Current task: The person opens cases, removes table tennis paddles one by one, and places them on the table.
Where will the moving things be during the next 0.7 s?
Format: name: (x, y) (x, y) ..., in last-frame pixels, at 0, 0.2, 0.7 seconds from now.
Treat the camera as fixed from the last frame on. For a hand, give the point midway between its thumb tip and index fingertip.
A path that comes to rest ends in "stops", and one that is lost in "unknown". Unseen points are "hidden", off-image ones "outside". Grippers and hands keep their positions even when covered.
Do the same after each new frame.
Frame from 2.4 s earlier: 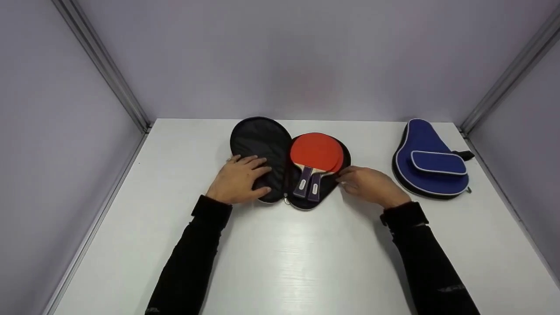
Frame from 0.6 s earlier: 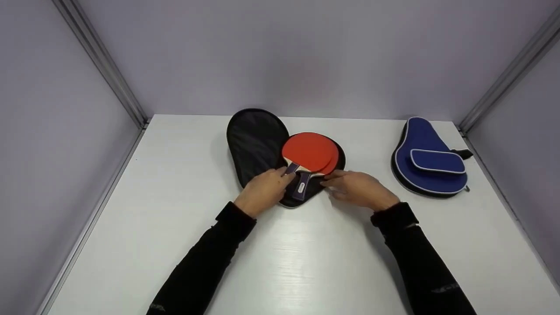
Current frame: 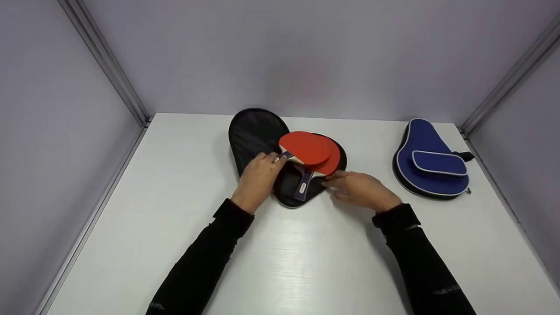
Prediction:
red table tennis paddle: (301, 150) (299, 147) (282, 130)
left hand: (280, 161) (276, 156) (252, 136)

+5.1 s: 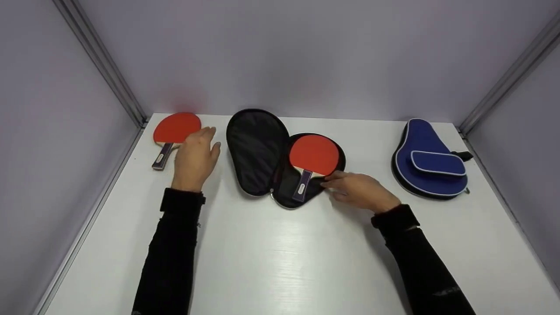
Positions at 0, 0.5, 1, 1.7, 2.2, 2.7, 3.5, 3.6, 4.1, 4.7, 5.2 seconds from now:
red table tennis paddle: (312, 159) (312, 159) (312, 159) (312, 159) (312, 160) (309, 159) (297, 154) (296, 154) (292, 153) (288, 144) (262, 118)
left hand: (218, 135) (253, 143) (278, 160) (300, 183) (306, 193) (295, 192) (272, 164) (269, 161) (265, 155) (262, 146) (236, 131)

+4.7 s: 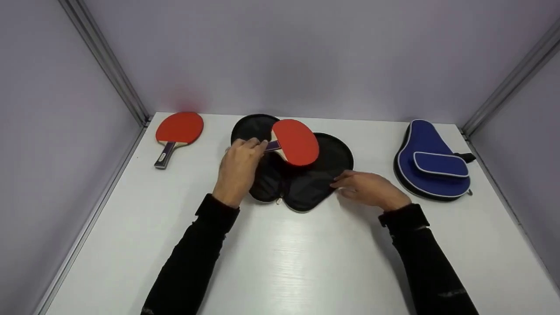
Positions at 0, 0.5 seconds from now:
red table tennis paddle: (291, 144) (265, 118)
left hand: (265, 146) (239, 131)

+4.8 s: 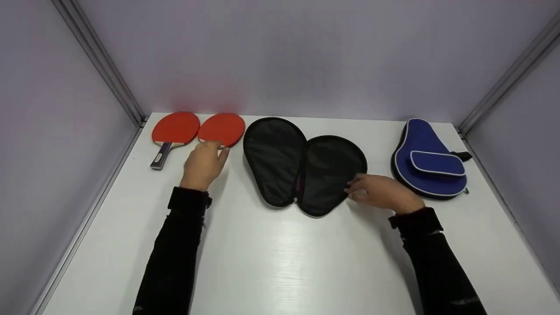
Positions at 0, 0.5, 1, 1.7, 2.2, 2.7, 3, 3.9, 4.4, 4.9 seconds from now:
maroon paddle case: (304, 166) (299, 169) (296, 169) (293, 180) (289, 189) (290, 194) (289, 196) (283, 197) (263, 191) (241, 185)
left hand: (227, 147) (243, 146) (248, 134) (265, 137) (275, 149) (279, 169) (280, 173) (306, 203) (277, 199) (255, 191)
right hand: (348, 194) (343, 196) (340, 198) (330, 202) (322, 209) (320, 212) (320, 210) (328, 200) (331, 197) (336, 190)

